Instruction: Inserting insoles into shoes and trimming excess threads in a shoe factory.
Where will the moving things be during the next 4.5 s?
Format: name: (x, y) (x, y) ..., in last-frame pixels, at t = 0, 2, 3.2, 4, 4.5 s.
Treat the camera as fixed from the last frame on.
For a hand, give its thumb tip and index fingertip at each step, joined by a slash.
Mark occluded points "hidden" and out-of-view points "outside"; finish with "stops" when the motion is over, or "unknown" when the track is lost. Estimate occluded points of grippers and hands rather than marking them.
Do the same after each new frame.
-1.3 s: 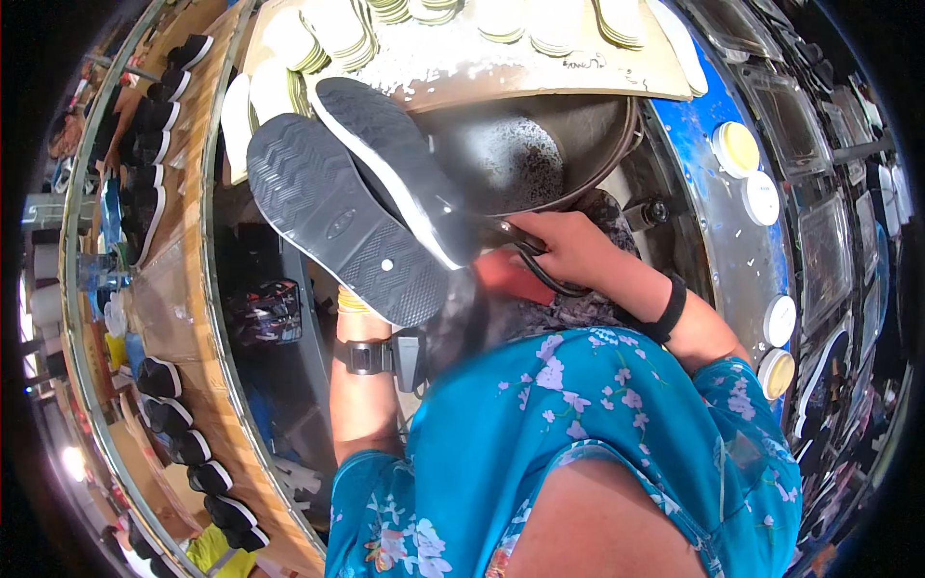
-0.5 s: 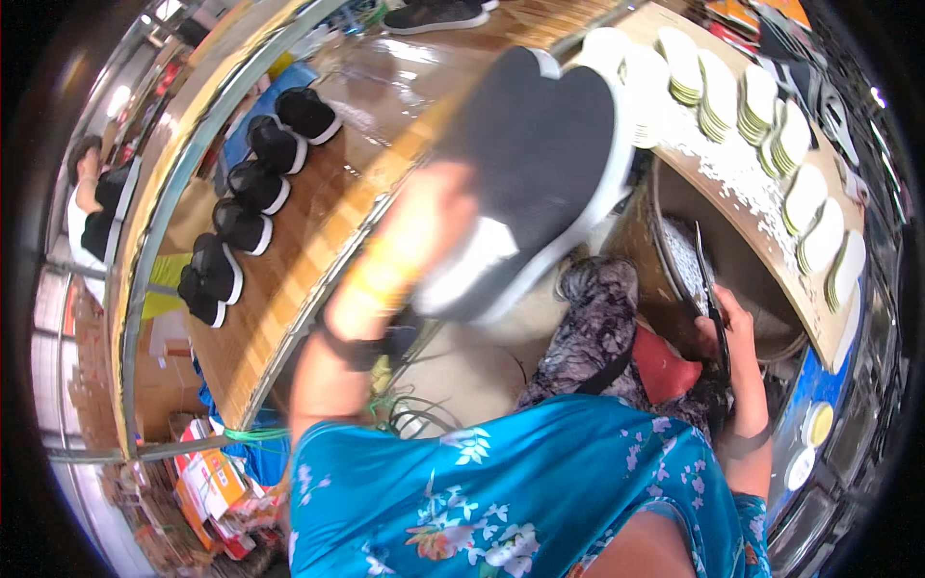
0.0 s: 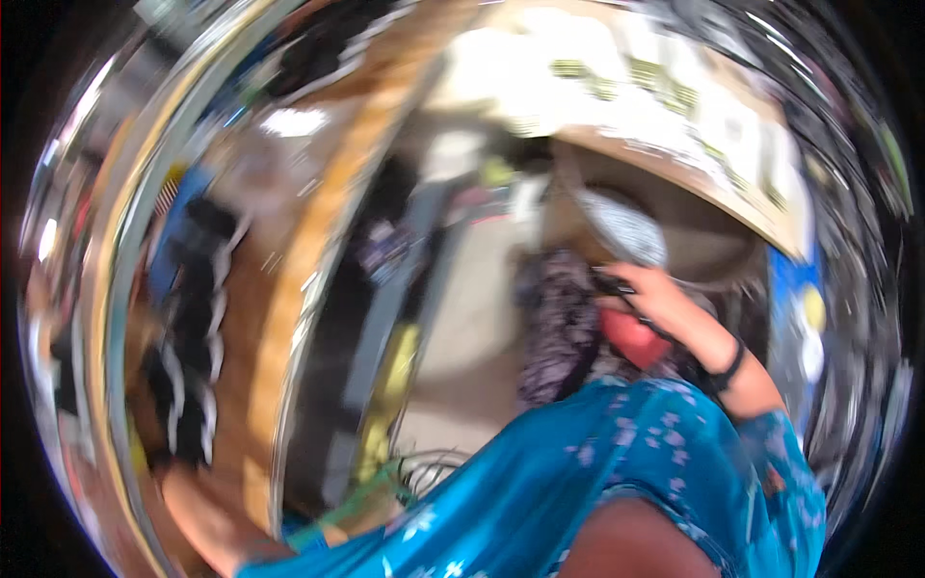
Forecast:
pair of black slip-on shoes with tan tabs: hidden (881, 369) (614, 199) (589, 252) (600, 247)
black-handled scissors: (622, 289) hidden (747, 274) (692, 254) (735, 277)
left hand: (179, 339)/(172, 338) (703, 269)/(698, 268) (607, 198)/(608, 191) (583, 270)/(592, 258) (598, 260)/(607, 257)

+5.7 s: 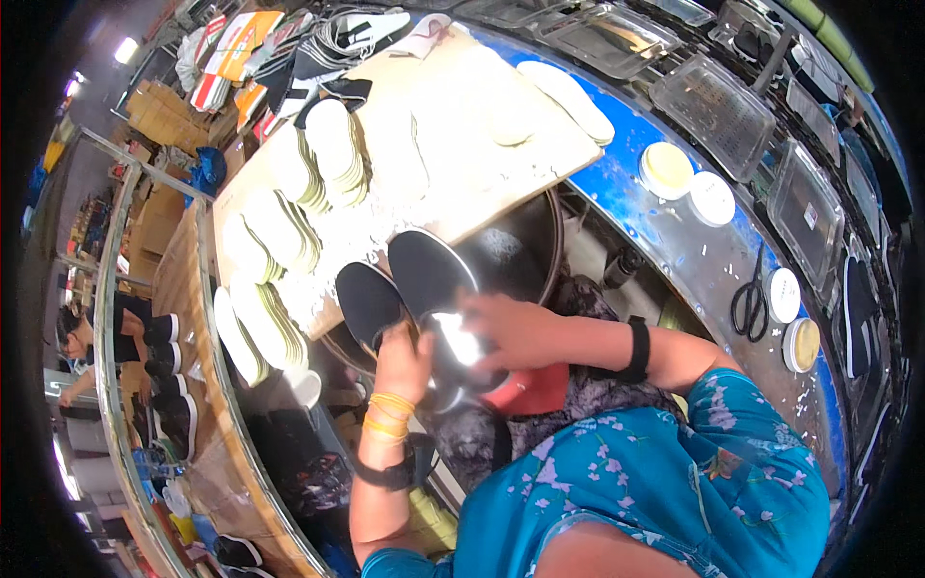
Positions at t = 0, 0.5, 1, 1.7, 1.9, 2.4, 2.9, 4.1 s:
white and yellow-green insole: hidden (289, 159) (289, 159) (288, 163) (287, 163) (227, 225) (335, 431) (405, 330)
white and yellow-green insole: hidden (330, 138) (330, 138) (329, 141) (328, 140) (324, 133) (524, 250) (453, 326)
left hand: (426, 335)/(411, 323) (424, 192)/(418, 169) (415, 194)/(416, 165) (319, 184)/(314, 180) (310, 183)/(312, 175) (221, 279)/(229, 263) (242, 464)/(263, 456) (444, 366)/(442, 359)
right hand: (476, 363)/(460, 313) (454, 189)/(455, 170) (470, 173)/(462, 167) (355, 174)/(349, 161) (353, 175)/(352, 165) (346, 146)/(349, 144) (610, 119)/(590, 111) (496, 361)/(486, 364)

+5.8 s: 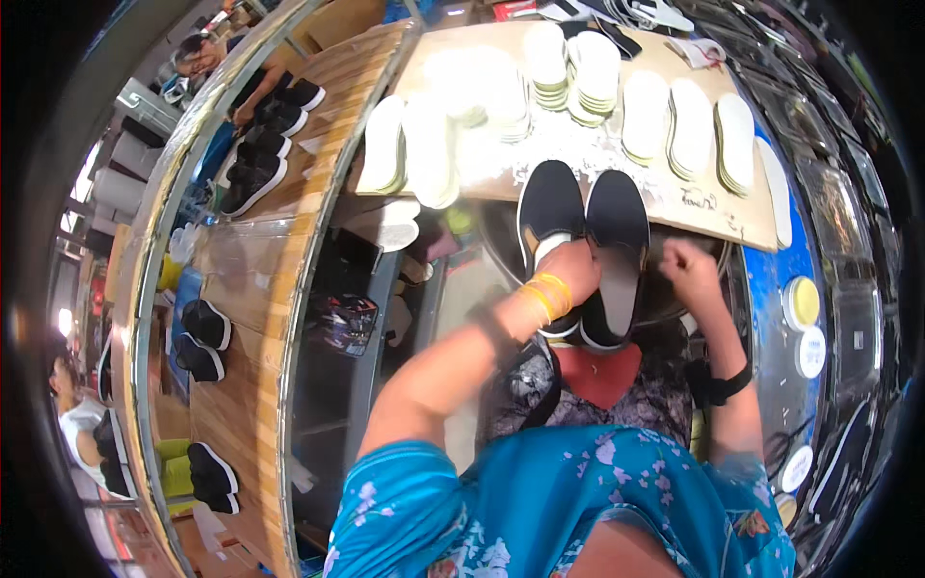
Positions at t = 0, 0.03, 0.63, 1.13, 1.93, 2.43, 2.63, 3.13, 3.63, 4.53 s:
pair of black slip-on shoes with tan tabs: (584, 249) (584, 248) (233, 253) (236, 243) (271, 134) hidden hidden hidden hidden hidden
pair of black slip-on shoes: hidden hidden hidden hidden hidden (851, 424) (851, 424) (848, 409) (739, 232) (587, 248)
white and yellow-green insole: (617, 289) (616, 288) (227, 234) hidden hidden hidden hidden hidden hidden hidden
left hand: (593, 259)/(579, 258) (587, 255)/(583, 253) (223, 249)/(216, 256) (225, 231)/(224, 238) (291, 123)/(288, 121) (581, 287)/(566, 286) (566, 284)/(554, 279) (568, 287)/(559, 281) (661, 287)/(633, 225) (606, 254)/(585, 258)
right hand: (660, 271)/(660, 249) (659, 274)/(660, 254) (654, 304)/(655, 299) (668, 329)/(671, 322) (653, 326)/(663, 327) (684, 326)/(682, 311) (830, 404)/(842, 388) (853, 445)/(855, 441) (750, 299)/(753, 286) (771, 435)/(785, 436)

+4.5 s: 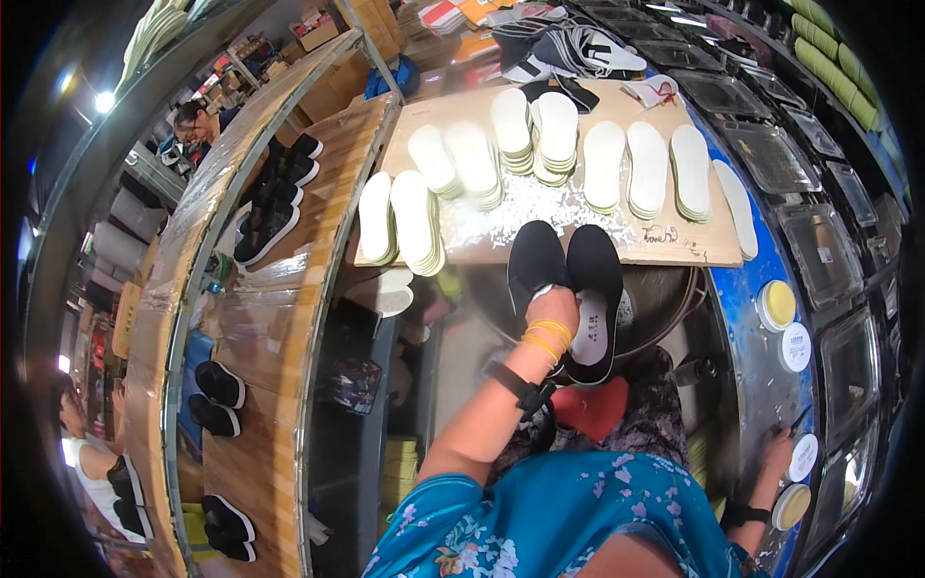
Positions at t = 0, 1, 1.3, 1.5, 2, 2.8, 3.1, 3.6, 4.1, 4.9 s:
pair of black slip-on shoes: (565, 296) (503, 348) (509, 359) (506, 347) (463, 310) (486, 327) (491, 326) (279, 401) hidden hidden
black-handled scissors: (789, 431) (661, 354) (644, 355) (651, 381) (637, 383) (598, 391) (565, 390) (556, 364) (613, 375) hidden
left hand: (580, 300)/(562, 305) (473, 367)/(487, 348) (474, 370)/(493, 353) (479, 364)/(495, 337) (450, 326)/(472, 322) (490, 344)/(503, 331) (503, 335)/(517, 323) (261, 414)/(254, 419) (260, 353)/(254, 341) (571, 325)/(553, 332)
right hand: (771, 435)/(786, 432) (637, 378)/(641, 332) (625, 372)/(628, 341) (637, 400)/(639, 369) (632, 400)/(626, 371) (595, 406)/(590, 375) (583, 407)/(577, 376) (577, 372)/(571, 348) (608, 401)/(608, 374) unknown

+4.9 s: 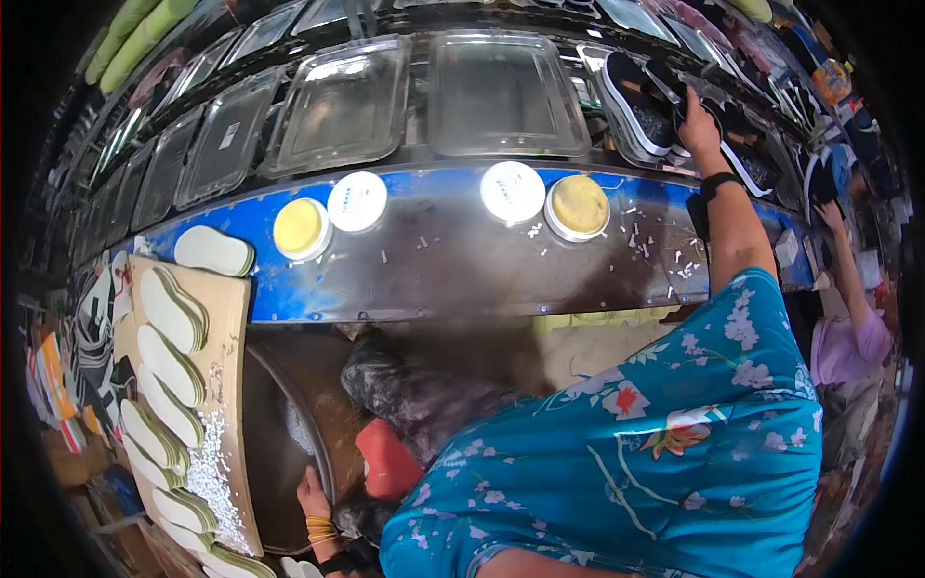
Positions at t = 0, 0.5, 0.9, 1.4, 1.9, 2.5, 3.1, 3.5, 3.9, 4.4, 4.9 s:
pair of black slip-on shoes with tan tabs: (653, 104) (639, 104) (590, 36) (248, 500) (282, 495) outside (336, 556) (333, 542) (313, 563) (302, 565) (281, 506)
black-handled scissors: hidden hidden hidden outside (284, 500) (295, 514) (291, 513) (288, 525) (376, 298) (442, 243) (442, 243)
left hand: (309, 468)/(320, 475) (319, 465)/(324, 466) (304, 470)/(301, 464) (262, 549)/(255, 532) (286, 509)/(299, 520) outside outside/(350, 569) (354, 567)/(342, 558) outside/(335, 572) outside/(320, 568) (302, 526)/(287, 523)
right hand: (688, 116)/(690, 84) (655, 127)/(638, 92) (622, 11)/outside (334, 545)/(294, 558) (298, 496)/(266, 482) (317, 532)/(297, 505) (302, 526)/(290, 503) (314, 543)/(282, 518) (357, 295)/(368, 270) (376, 283)/(372, 245) (316, 504)/(285, 477)

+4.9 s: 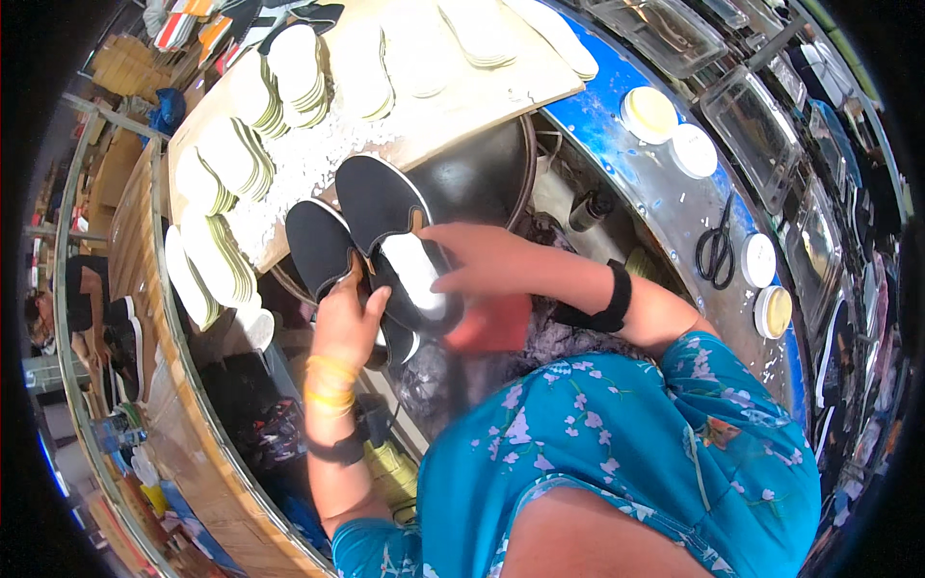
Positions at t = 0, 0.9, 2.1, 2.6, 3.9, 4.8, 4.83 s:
pair of black slip-on shoes with tan tabs: (373, 253) (376, 265) (376, 265) (370, 257) (105, 249) hidden hidden
white and yellow-green insole: (364, 72) (358, 50) (352, 346) (344, 292) hidden hidden hidden
white and yellow-green insole: (419, 51) (411, 27) (407, 365) (393, 280) hidden hidden hidden
left hand: (381, 290)/(359, 272) (374, 104)/(382, 86) (379, 384)/(370, 350) (372, 320)/(370, 320) (120, 222)/(114, 227) (392, 267)/(391, 269) (392, 267)/(390, 269)
right hand: (440, 287)/(428, 234) (427, 91)/(425, 90) (472, 386)/(436, 384) (447, 306)/(447, 295) (448, 268)/(442, 260) (837, 335)/(840, 326) (835, 333)/(838, 323)

